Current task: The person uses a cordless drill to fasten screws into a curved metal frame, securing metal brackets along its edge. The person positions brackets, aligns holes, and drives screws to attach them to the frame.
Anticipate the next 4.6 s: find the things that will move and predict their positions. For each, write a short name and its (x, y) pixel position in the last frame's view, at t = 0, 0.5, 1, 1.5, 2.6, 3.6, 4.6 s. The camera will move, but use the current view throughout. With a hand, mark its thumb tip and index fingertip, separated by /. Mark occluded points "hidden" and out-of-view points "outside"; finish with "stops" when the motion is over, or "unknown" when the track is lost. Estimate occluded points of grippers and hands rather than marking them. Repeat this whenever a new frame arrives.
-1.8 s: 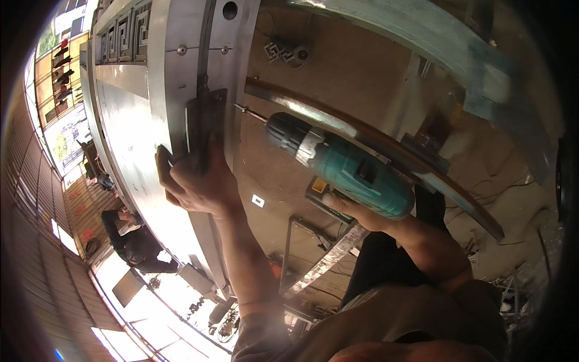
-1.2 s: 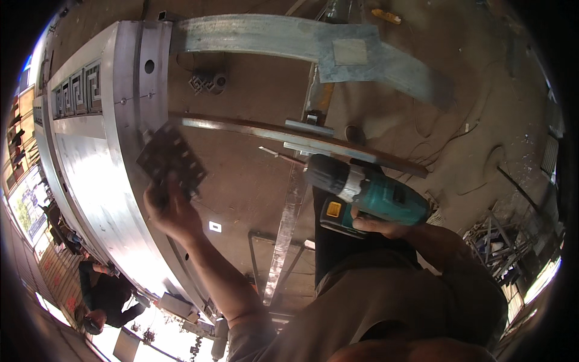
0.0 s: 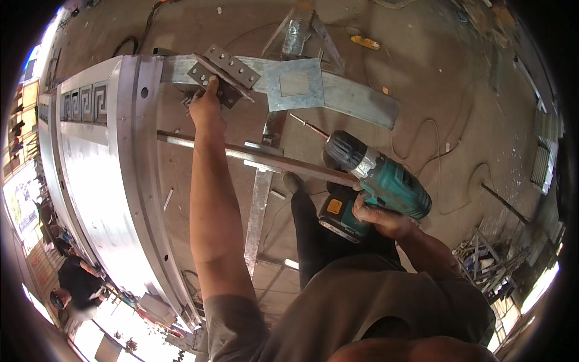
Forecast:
teal cordless drill: (378, 178) (365, 161) (220, 155) (205, 151) (205, 150) (206, 157) (205, 155)
small metal screw: (297, 119) (264, 113) (155, 141) (154, 136) (149, 139) stops
left hand: (215, 75)/(214, 78) (206, 86)/(210, 85) (151, 151)/(164, 134) (150, 142)/(157, 131) (134, 176)/(132, 169) (115, 164)/(102, 140) (115, 167)/(101, 142)
right hand: (359, 213)/(357, 189) (344, 200)/(338, 178) (210, 184)/(215, 187) (193, 177)/(197, 183) (193, 177)/(197, 179) stops

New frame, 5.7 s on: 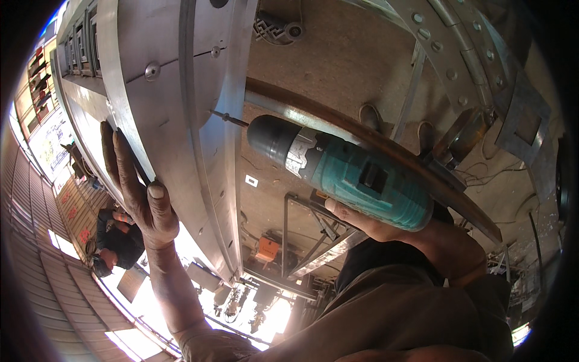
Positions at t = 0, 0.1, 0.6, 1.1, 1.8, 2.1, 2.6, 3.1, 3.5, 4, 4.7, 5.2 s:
teal cordless drill: (346, 172) (345, 171) (342, 178) (342, 182) (340, 189) (340, 189) (340, 187) (335, 192) (339, 183) (338, 185) (339, 188) (340, 190)
right hand: (334, 217)/(324, 194) (335, 215)/(326, 195) (337, 212)/(331, 195) (364, 176)/(337, 178) (357, 170)/(329, 183) (359, 176)/(328, 184) (356, 185)/(331, 185) (359, 178)/(328, 182) (360, 171)/(329, 179) (364, 170)/(336, 175) (354, 177)/(331, 182) (359, 173)/(331, 178)

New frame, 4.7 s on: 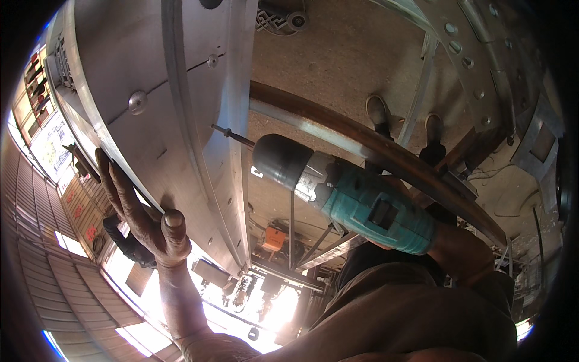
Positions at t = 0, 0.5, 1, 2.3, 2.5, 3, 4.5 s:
teal cordless drill: (351, 195) (351, 196) (351, 197) (350, 199) (350, 201) (349, 202) (352, 172)
right hand: (366, 184)/(342, 189) (371, 178)/(342, 184) (365, 174)/(346, 185) (363, 180)/(350, 193) (368, 179)/(346, 190) (368, 185)/(340, 195) (335, 223)/(338, 184)

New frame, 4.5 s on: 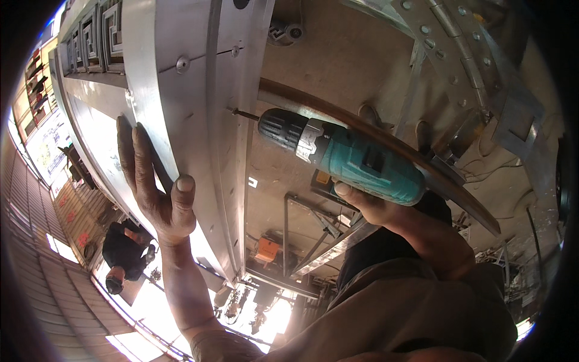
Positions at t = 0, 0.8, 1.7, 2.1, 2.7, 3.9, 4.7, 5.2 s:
teal cordless drill: (348, 157) (352, 154) (355, 155) (359, 157) (428, 190) (460, 209) (353, 162) (340, 151)
perforated steel hinge: (457, 50) (457, 50) (457, 50) (457, 50) (457, 50) (237, 136) (200, 141) (194, 145)
small metal screw: (234, 111) (234, 104) (243, 107) (247, 109) (308, 134) hidden (251, 123) (240, 109)
left hand: (190, 180)/(135, 122) (187, 170)/(141, 116) (237, 98)/(249, 81) (240, 110)/(255, 90) (284, 156)/(321, 99) (237, 168)/(228, 156) (207, 178)/(196, 182) (204, 180)/(190, 183)
right hand: (334, 205)/(336, 169) (324, 193)/(326, 192) (329, 194)/(330, 187) (331, 197)/(336, 198) (401, 234)/(395, 212) (437, 249)/(427, 222) (343, 202)/(331, 190) (329, 196)/(312, 170)

